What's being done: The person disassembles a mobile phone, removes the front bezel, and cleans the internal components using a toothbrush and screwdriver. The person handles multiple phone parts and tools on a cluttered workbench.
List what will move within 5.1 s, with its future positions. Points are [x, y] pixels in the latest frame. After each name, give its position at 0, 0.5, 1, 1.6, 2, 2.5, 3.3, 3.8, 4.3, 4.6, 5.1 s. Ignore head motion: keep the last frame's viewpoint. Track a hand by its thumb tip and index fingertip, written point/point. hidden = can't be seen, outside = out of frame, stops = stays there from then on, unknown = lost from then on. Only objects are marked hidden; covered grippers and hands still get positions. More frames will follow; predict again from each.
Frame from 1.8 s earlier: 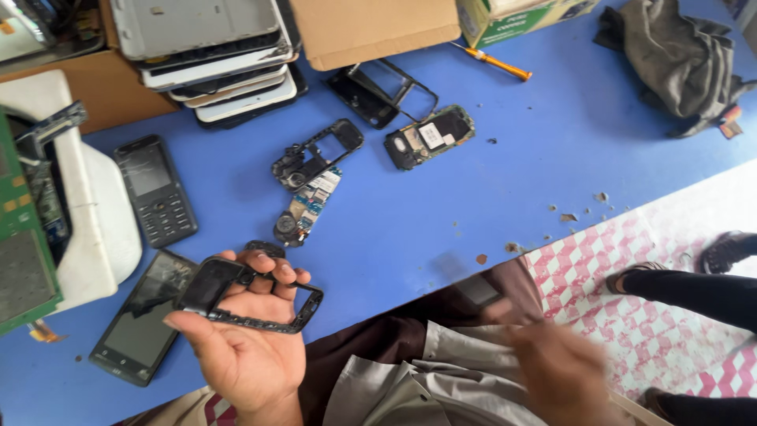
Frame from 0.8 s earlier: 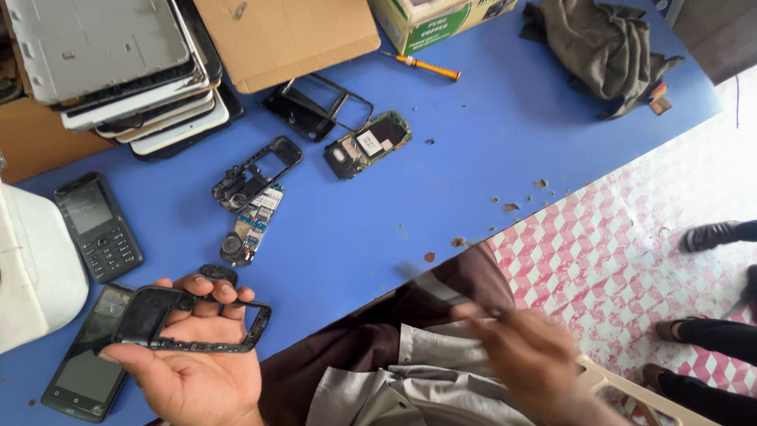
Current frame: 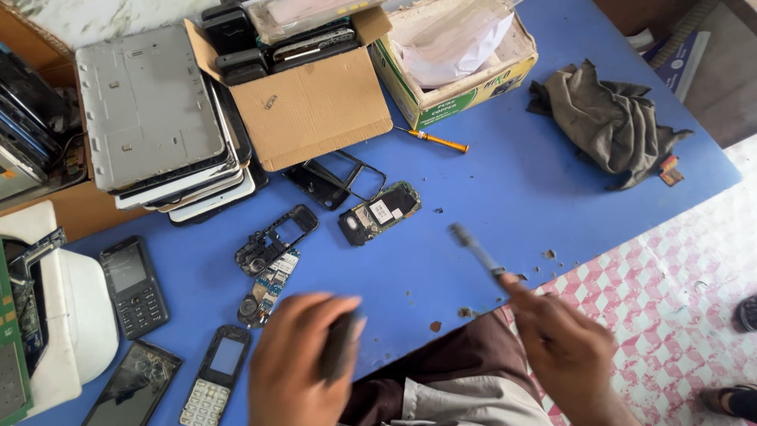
black phone front bezel: [339, 343] [457, 191] [458, 202] [460, 208] [431, 201] [354, 243] [434, 205] [455, 198] [345, 242] [344, 223] [359, 212]
grey toothbrush: [494, 270] [585, 161] [567, 136] [550, 143] [545, 144] [540, 140] [540, 145] [542, 146] [531, 149] [540, 143] [536, 144]
left hand: [350, 329]/[339, 303] [447, 190]/[447, 190] [435, 199]/[437, 200] [424, 207]/[426, 207] [428, 223]/[411, 209] [353, 258]/[339, 257] [408, 213]/[410, 217] [417, 209]/[419, 211] [350, 257]/[339, 252] [352, 238]/[339, 228] [365, 237]/[341, 215]
right hand: [517, 306]/[515, 275] [591, 189]/[636, 156] [572, 158]/[606, 131] [558, 166]/[588, 140] [553, 165]/[583, 141] [545, 160]/[567, 134] [548, 165]/[570, 142] [551, 166]/[575, 141] [541, 169]/[563, 143] [546, 161]/[569, 140] [546, 165]/[566, 139]

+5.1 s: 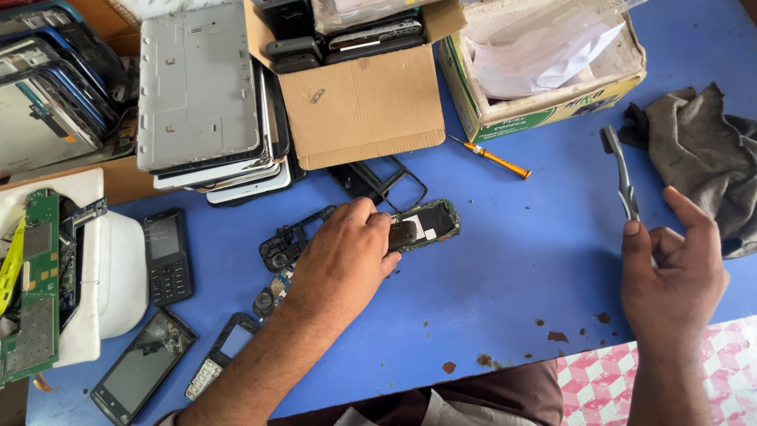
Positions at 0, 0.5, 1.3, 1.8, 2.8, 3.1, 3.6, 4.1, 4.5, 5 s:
black phone front bezel: [397, 234] [376, 221] [385, 227] [391, 234] [391, 231] [456, 233] [506, 206] [494, 186] [494, 203] [483, 189]
grey toothbrush: [627, 195] [500, 281] [462, 301] [493, 309] [481, 311] [475, 308] [600, 272] [587, 267] [569, 275] [573, 277]
opened phone body with white label: [422, 226] [402, 211] [384, 198] [390, 206] [413, 222] [401, 226] [382, 233] stops
black phone midframe with speaker: [295, 240] [295, 240] [286, 244] [286, 247] [306, 253] [313, 255] stops
left hand: [399, 262]/[379, 235] [390, 241]/[361, 230] [389, 248]/[364, 227] [388, 254]/[368, 227] [386, 247]/[376, 222] [436, 228]/[433, 230] [484, 206]/[478, 206] [474, 197]/[466, 196] [464, 203]/[465, 205] [461, 203]/[457, 201]
right hand: [634, 224]/[669, 197] [529, 316]/[525, 302] [484, 341]/[473, 303] [501, 353]/[496, 313] [509, 355]/[501, 321] [511, 346]/[501, 310] [604, 316]/[609, 284] [597, 308]/[602, 275] [580, 318]/[587, 284] [584, 316]/[593, 284]

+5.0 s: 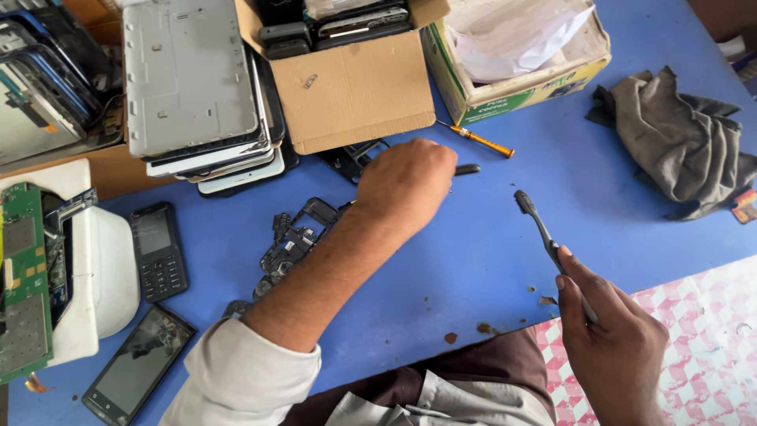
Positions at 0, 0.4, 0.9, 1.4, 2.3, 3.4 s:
black phone front bezel: [461, 169] [479, 190] [394, 244] [352, 267] [319, 383] [313, 339]
grey toothbrush: [550, 244] [571, 241] [558, 253] [538, 250] [546, 328] [604, 390]
left hand: [441, 184]/[437, 182] [443, 189]/[443, 193] [365, 247]/[361, 245] [324, 272]/[328, 266] [285, 377]/[348, 337] [336, 336]/[335, 326]
right hand: [562, 279]/[569, 248] [580, 278]/[589, 249] [571, 285]/[582, 259] [551, 288]/[556, 258] [571, 374]/[565, 360] [638, 425]/[632, 417]

